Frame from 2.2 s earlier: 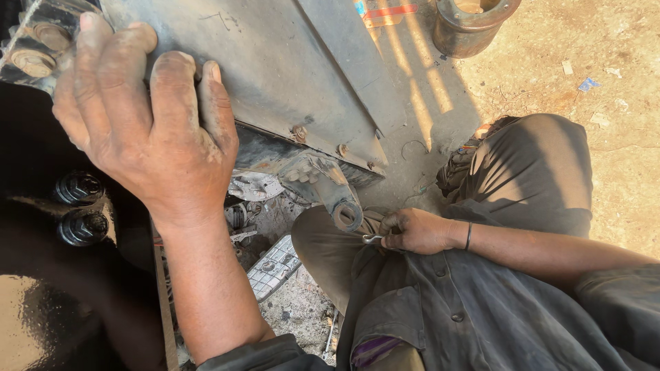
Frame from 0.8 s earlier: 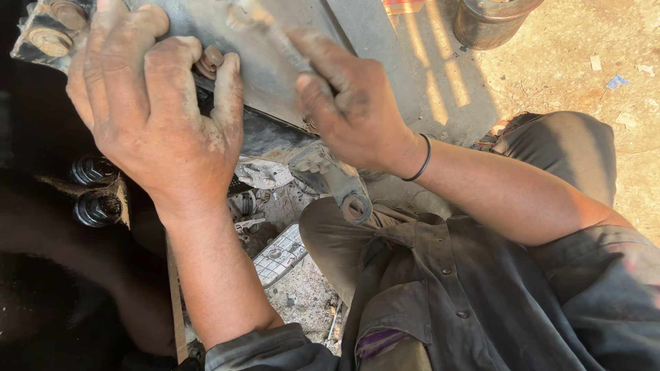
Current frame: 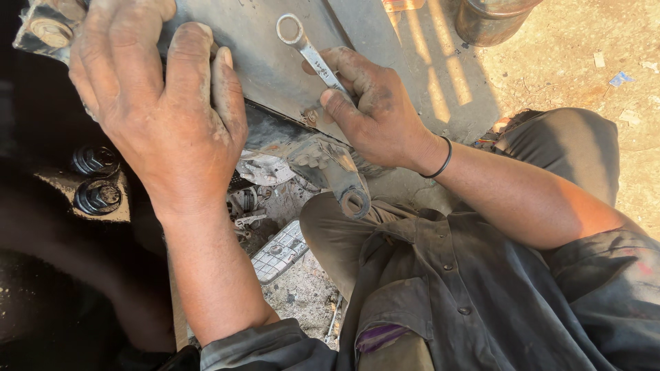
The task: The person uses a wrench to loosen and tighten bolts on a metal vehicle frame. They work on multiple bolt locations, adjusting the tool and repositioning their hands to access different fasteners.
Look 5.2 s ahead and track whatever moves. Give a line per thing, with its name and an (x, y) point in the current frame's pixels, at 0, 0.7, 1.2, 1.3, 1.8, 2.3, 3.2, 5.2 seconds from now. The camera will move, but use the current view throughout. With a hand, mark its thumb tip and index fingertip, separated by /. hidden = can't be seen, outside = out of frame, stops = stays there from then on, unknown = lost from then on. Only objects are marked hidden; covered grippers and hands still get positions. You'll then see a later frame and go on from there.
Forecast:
silver offset ring wrench: (332, 80) (340, 103) (301, 64) (285, 77) (261, 97) (276, 133) (280, 172) (295, 133)
left hand: (217, 75)/(204, 50) (222, 58)/(203, 35) (218, 81)/(183, 54) (217, 84)/(180, 54) (195, 92)/(166, 45) (197, 94)/(166, 42) (202, 88)/(164, 25) (215, 102)/(189, 50)
right hand: (330, 97)/(312, 64) (334, 115)/(321, 87) (303, 74)/(285, 26) (287, 85)/(261, 39) (254, 91)/(219, 56) (239, 85)/(199, 47) (226, 86)/(228, 80) (270, 87)/(238, 60)

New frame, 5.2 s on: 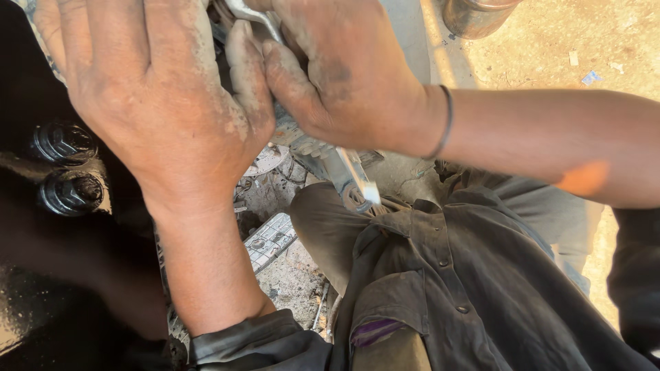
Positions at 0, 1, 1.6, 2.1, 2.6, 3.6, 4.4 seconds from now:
silver offset ring wrench: (309, 103) (315, 62) (325, 134) (331, 79) (326, 138) (326, 110) (315, 57)
left hand: (213, 70)/outside (219, 54)/outside (219, 51)/outside (215, 48)/outside (213, 54)/(206, 5) (217, 68)/(201, 11) (220, 54)/outside
right hand: (281, 50)/(248, 13) (286, 42)/(256, 9) (285, 48)/(283, 48) (307, 47)/(305, 30) (284, 47)/(301, 62) (303, 55)/(312, 53) (295, 42)/(273, 19)

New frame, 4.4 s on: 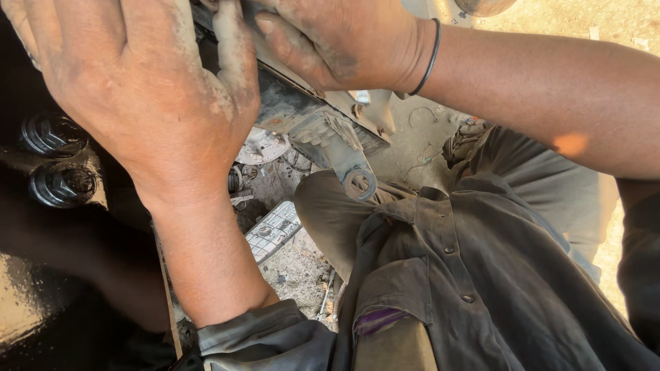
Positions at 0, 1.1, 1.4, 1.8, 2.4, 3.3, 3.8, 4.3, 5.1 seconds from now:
silver offset ring wrench: (301, 43) (296, 39) (307, 93) (296, 97) (280, 85) (270, 130) (321, 93) (270, 96) (286, 27)
left hand: (198, 43)/outside (192, 40)/outside (199, 39)/outside (202, 38)/outside (192, 43)/outside (189, 23)/outside (191, 31)/outside (161, 20)/outside (173, 26)/outside
right hand: (279, 28)/(254, 2) (263, 17)/(264, 13) (271, 29)/(286, 45) (257, 30)/(238, 24) (327, 157)/(329, 194) (334, 241)/(330, 279) (338, 101)/(336, 138) (316, 128)/(328, 172) (315, 56)/(341, 92)

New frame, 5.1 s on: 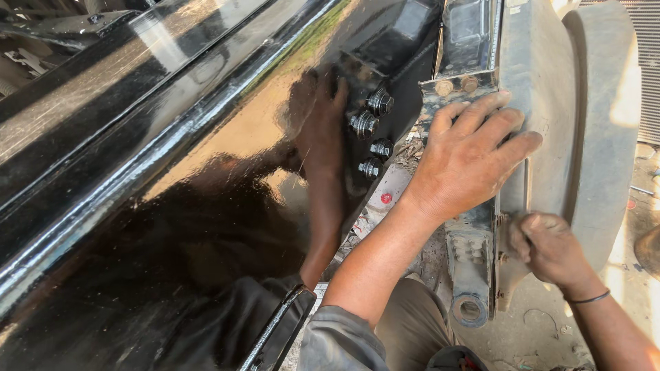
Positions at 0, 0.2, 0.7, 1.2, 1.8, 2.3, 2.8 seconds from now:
silver offset ring wrench: (528, 188) (526, 189) (520, 214) (518, 219) (530, 202) (527, 202) (538, 232)
left hand: (514, 154)/(535, 138) (515, 154)/(535, 136) (512, 159)/(536, 134) (513, 160)/(535, 138) (515, 166)/(537, 146) (511, 164)/(536, 144) (523, 170)/(540, 152)
right hand: (534, 214)/(526, 246) (538, 214)/(527, 246) (529, 252)/(522, 289) (524, 252)/(514, 283) (538, 222)/(530, 258) (538, 222)/(526, 256) (546, 274)/(529, 306)

